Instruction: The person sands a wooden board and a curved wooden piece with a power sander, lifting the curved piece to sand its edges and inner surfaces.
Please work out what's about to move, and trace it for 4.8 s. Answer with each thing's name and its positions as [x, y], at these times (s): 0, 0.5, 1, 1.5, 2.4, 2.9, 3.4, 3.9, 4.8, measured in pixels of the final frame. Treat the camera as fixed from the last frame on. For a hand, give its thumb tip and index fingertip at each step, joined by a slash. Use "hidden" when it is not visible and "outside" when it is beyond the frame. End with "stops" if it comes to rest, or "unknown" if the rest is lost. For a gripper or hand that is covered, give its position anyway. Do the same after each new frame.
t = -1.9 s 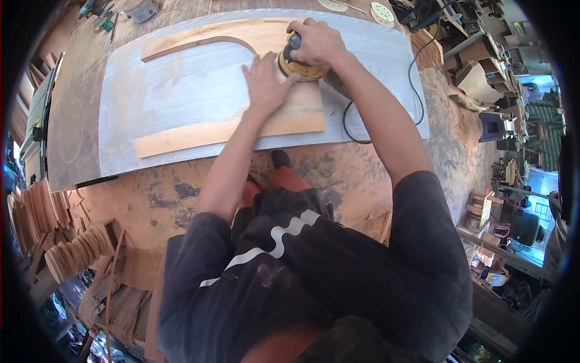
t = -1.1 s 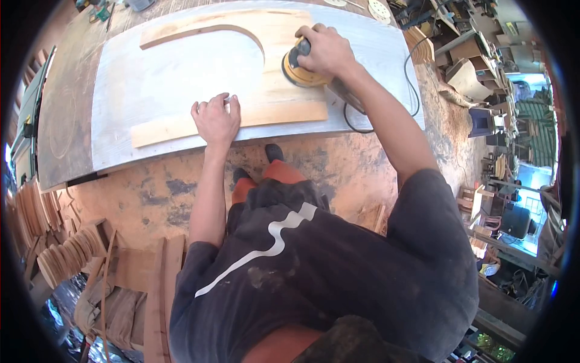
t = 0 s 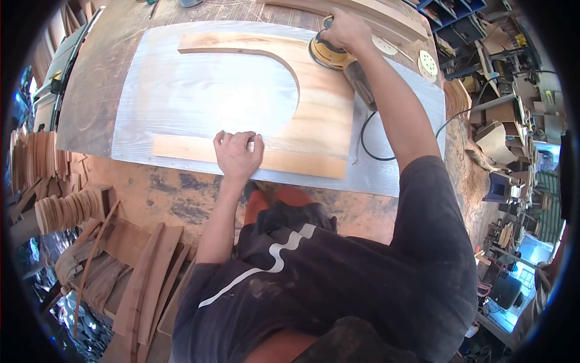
yellow and black corded orbital sander: [331, 50] [256, 34] [318, 37] [353, 72] [333, 112] [334, 148] [281, 156] [343, 78] [209, 34]
left hand: [258, 136]/[253, 137] [255, 134]/[251, 135] [256, 133]/[251, 134] [258, 135]/[254, 135] [256, 133]/[251, 134] [254, 133]/[251, 132] [248, 132]/[242, 122] [260, 137]/[246, 120] [255, 134]/[247, 124]
right hand: [325, 33]/[334, 15] [243, 18]/[246, 2] [311, 15]/[316, 4] [349, 59]/[353, 38] [333, 110]/[333, 87] [339, 149]/[342, 126] [282, 158]/[280, 133] [340, 63]/[346, 43] [195, 18]/[196, 6]

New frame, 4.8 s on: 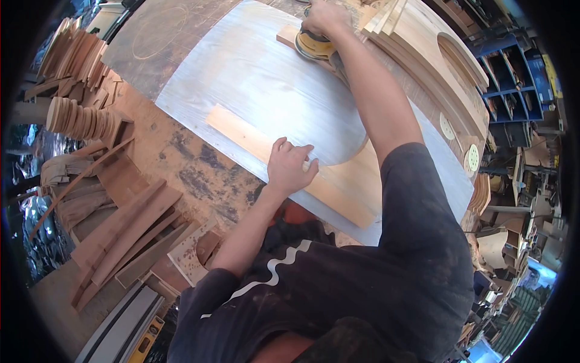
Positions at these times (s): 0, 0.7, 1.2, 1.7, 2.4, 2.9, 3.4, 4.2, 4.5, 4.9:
yellow and black corded orbital sander: [314, 43] [307, 31] [382, 82] [409, 153] [388, 219] [494, 321] [550, 231] [515, 202] [482, 134] outside
U-shaped wooden board: [370, 163] [371, 153] [377, 149] [374, 154] [374, 163] [427, 215] [438, 185] [426, 195] [425, 214] [416, 210]
left hand: [314, 161]/[311, 148] [313, 157]/[310, 148] [313, 159]/[310, 151] [314, 157]/[311, 148] [293, 190]/[299, 159] [383, 190]/[351, 115] [390, 88]/[339, 18] [208, 42]/[213, 1] [213, 44]/[227, 9] [222, 42]/[227, 16]
right hand: [310, 20]/[315, 8] [302, 14]/[307, 7] [380, 66]/[393, 48] [418, 139]/[426, 126] [391, 230]/[403, 201] unknown

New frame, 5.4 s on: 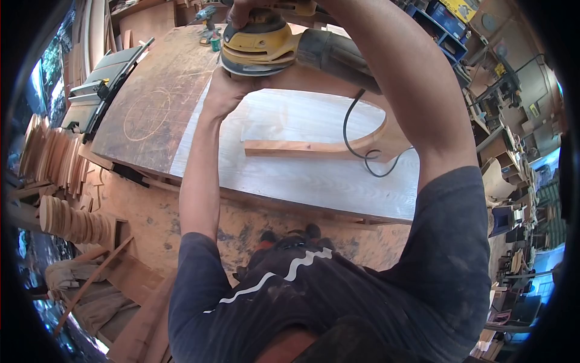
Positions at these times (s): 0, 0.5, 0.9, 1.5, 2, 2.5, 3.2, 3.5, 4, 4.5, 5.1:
yellow and black corded orbital sander: [259, 45] [319, 50] [258, 51] [275, 50] [370, 63] [321, 56] [434, 92] [408, 84] [389, 76] [413, 82] [404, 84]
U-shaped wooden board: [393, 123] [397, 126] [394, 121] [395, 118] [400, 122] [402, 131] [410, 132] [410, 133] [405, 130] [410, 133] [411, 137]
left hand: [270, 81]/[261, 63] [275, 81]/[261, 70] [273, 76]/[266, 58] [274, 83]/[264, 69] [275, 84]/[265, 70] [275, 85]/[258, 75] [342, 107]/[342, 70] [343, 103]/[334, 73] [297, 99]/[284, 67] stops
right hand: [244, 25]/[227, 2] [311, 30]/outside [249, 28]/outside [268, 32]/[250, 6] [370, 46]/[363, 16] [318, 34]/outside [437, 74]/[436, 52] [411, 65]/[404, 37] [394, 59]/[378, 21] [415, 62]/[413, 35] [406, 66]/[396, 36]

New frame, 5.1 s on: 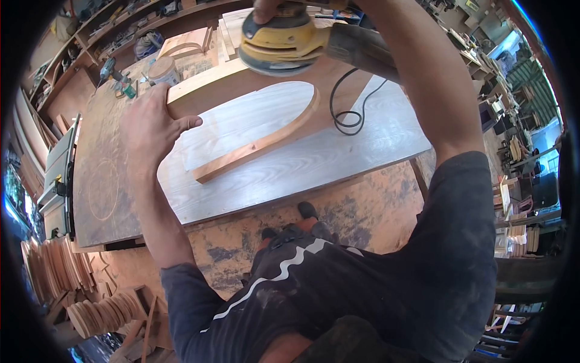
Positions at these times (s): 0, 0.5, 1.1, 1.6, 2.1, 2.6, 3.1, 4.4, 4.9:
yellow and black corded orbital sander: [281, 42] [358, 31] [388, 34] [344, 36] [380, 34] [394, 39] [332, 46] [308, 39] [326, 32]
U-shaped wooden board: [331, 89] [335, 87] [337, 88] [337, 89] [339, 89] [341, 90] [338, 95] [335, 90] [343, 92]
left hand: [195, 121]/[167, 98] [198, 124]/[171, 99] [196, 127]/[168, 97] [199, 128]/[168, 98] [199, 127]/[169, 99] [199, 128]/[170, 99] [197, 124]/[168, 95] [199, 129]/[168, 102] [205, 130]/[170, 105]
right hand: [268, 21]/outside [350, 10]/outside [387, 13]/outside [342, 13]/outside [375, 14]/outside [392, 23]/outside [328, 26]/outside [302, 18]/outside [317, 13]/outside

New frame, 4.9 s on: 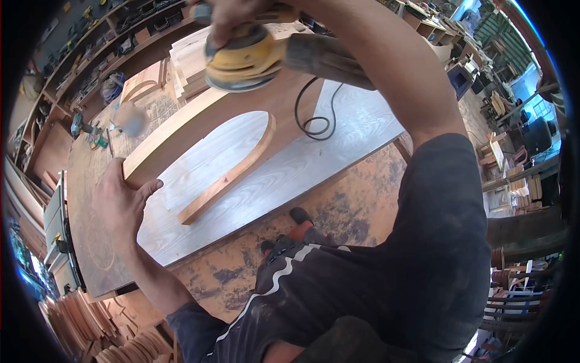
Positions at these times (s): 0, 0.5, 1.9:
yellow and black corded orbital sander: [243, 59] [337, 30] [387, 25]
U-shaped wooden board: [286, 110] [289, 108] [308, 100]
left hand: [162, 186]/[127, 171] [162, 186]/[126, 167] [298, 89]/[268, 61]
right hand: [223, 45]/[205, 19] [329, 13]/outside [387, 16]/outside

